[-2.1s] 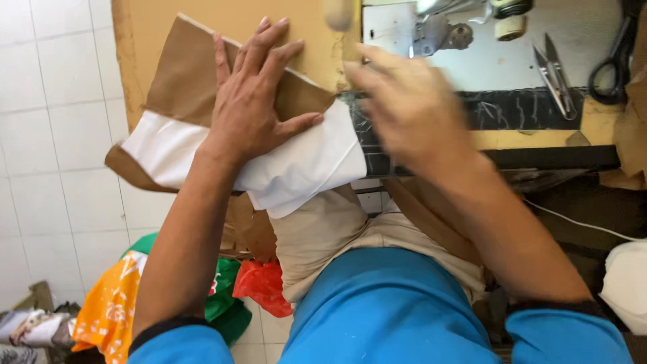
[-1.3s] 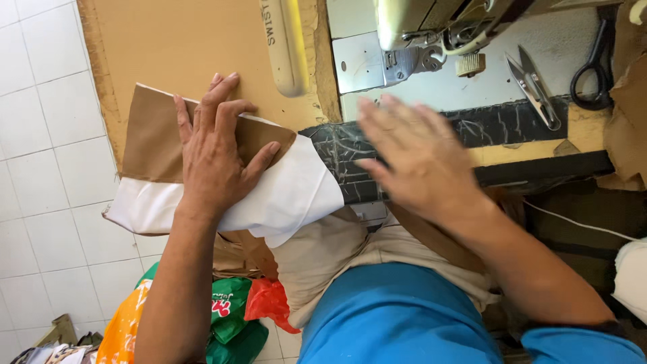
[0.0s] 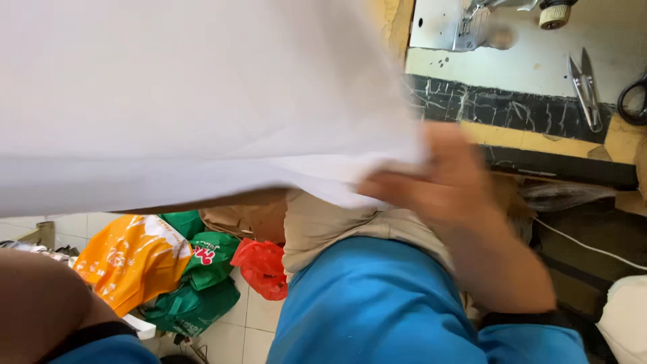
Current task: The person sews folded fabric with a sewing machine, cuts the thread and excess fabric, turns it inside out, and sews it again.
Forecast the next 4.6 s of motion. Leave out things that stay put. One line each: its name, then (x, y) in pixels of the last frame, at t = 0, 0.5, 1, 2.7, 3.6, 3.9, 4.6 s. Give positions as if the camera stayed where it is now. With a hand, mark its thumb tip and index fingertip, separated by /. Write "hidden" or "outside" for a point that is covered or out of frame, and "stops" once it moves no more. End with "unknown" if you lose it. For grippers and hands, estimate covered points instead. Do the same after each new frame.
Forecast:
brown fabric piece with white pocket lining: (233, 111) (357, 120) (355, 110) (308, 14) (347, 53) (327, 53) (333, 34)
right hand: (375, 189)/(385, 157) (439, 140)/(437, 119) (438, 126)/(438, 105) (517, 46)/(509, 46) (471, 162)/(470, 168) (453, 159)/(451, 158) (492, 86)/(473, 80)

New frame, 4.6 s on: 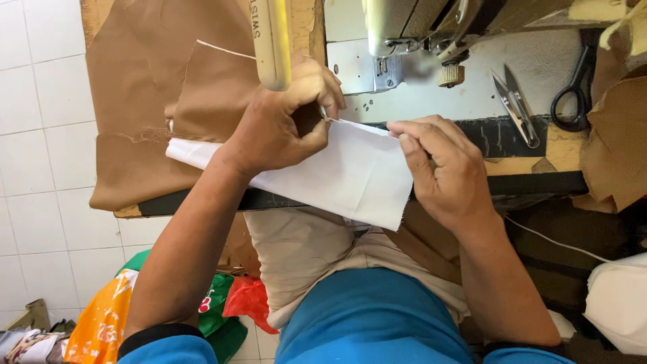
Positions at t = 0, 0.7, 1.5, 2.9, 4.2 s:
brown fabric piece with white pocket lining: (227, 121) (231, 123) (220, 128) (214, 130) (217, 133)
left hand: (319, 115)/(326, 118) (284, 115)/(296, 115) (249, 124)/(262, 127) (234, 137)/(235, 138) (297, 125)/(294, 126)
right hand: (406, 138)/(391, 126) (361, 155)/(349, 126) (342, 159)/(324, 128) (327, 112)/(306, 112) (326, 121)/(311, 95)

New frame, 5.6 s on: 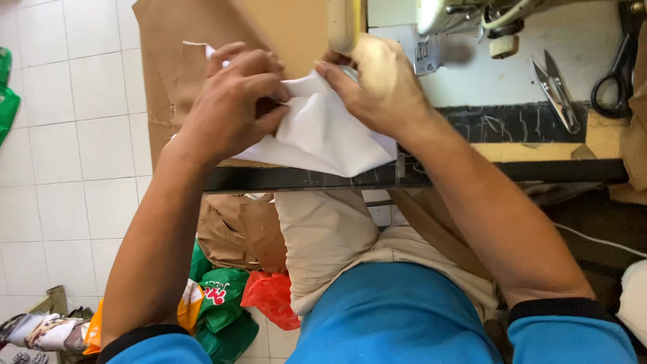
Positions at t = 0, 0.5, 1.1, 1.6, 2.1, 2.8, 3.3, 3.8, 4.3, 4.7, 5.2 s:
brown fabric piece with white pocket lining: (258, 111) (206, 182) (219, 206) (245, 120) (253, 118) (269, 119) (268, 115) (269, 111) (269, 113) (276, 116) (282, 126)
left hand: (284, 112)/(284, 101) (199, 170)/(193, 173) (202, 213)/(208, 208) (254, 63)/(261, 62) (307, 72)/(302, 65) (335, 82)/(319, 64) (358, 77)/(350, 70) (352, 66)/(350, 66) (355, 68)/(351, 57) (350, 63)/(359, 72) (404, 162)/(391, 94)
right hand: (319, 66)/(328, 70) (187, 121)/(192, 119) (214, 109)/(227, 102) (316, 68)/(318, 53) (392, 117)/(384, 83) (395, 136)/(393, 116) (415, 148)/(402, 128) (409, 139)/(402, 111) (404, 143)/(401, 107) (404, 144)/(400, 111) (411, 170)/(409, 136)

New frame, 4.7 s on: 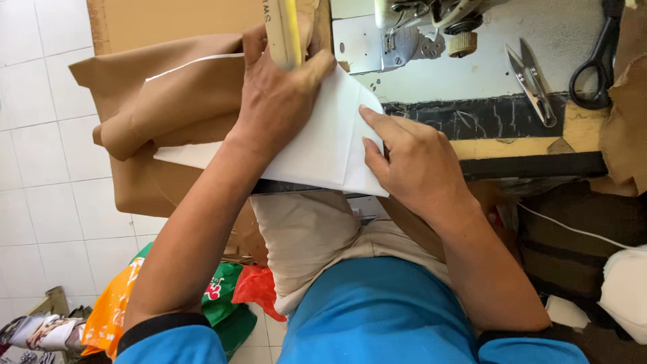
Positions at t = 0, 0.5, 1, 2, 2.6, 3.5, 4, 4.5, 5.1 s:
brown fabric piece with white pocket lining: (231, 119) (239, 130) (253, 109) (240, 60) (238, 62) (245, 50) (249, 34) (254, 32) (256, 34)
left hand: (307, 59)/(317, 68) (370, 162)/(352, 91) (381, 164)/(385, 88) (378, 138)/(391, 54) (375, 135)/(368, 85) (365, 155)/(395, 90) (356, 150)/(387, 78) (341, 174)/(379, 104) (334, 175)/(375, 102)
right hand: (371, 143)/(365, 108) (379, 169)/(375, 133) (415, 115)/(414, 91) (406, 67)/(408, 41) (410, 76)/(411, 30) (426, 84)/(393, 66) (428, 93)/(396, 67) (423, 98)/(390, 77) (418, 97)/(384, 80)

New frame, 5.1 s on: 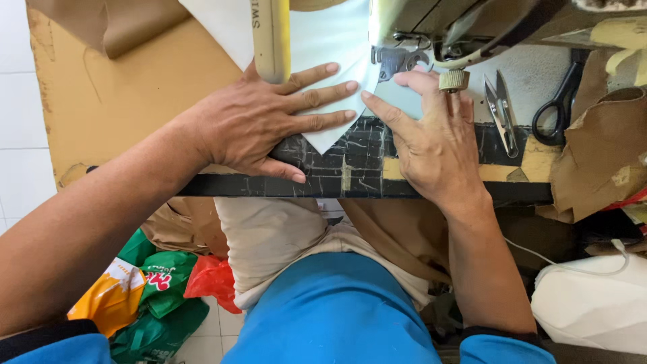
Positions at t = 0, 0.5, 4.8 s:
brown fabric piece with white pocket lining: (233, 25) (233, 28) (187, 6)
left hand: (306, 185)/(354, 115) (317, 187)/(357, 102) (359, 3)/outside

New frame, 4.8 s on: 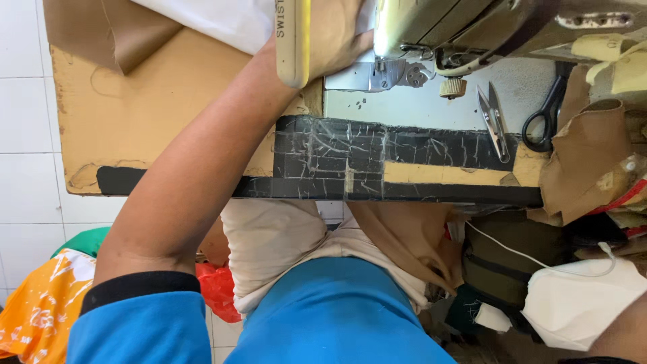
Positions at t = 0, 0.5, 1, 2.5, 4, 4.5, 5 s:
brown fabric piece with white pocket lining: (202, 18) (162, 30) (153, 25) (152, 60) (192, 117) (177, 113) (175, 111)
metal thread snips: (493, 122) (493, 122) (493, 122) (331, 105) (317, 126) (499, 130) (499, 130)
left hand: (362, 20)/(345, 9) (319, 15)/(299, 21) outside/(256, 11) (253, 39)/(248, 76) (299, 223)/(277, 225) (283, 137)/(272, 117) (280, 126)/(267, 125)

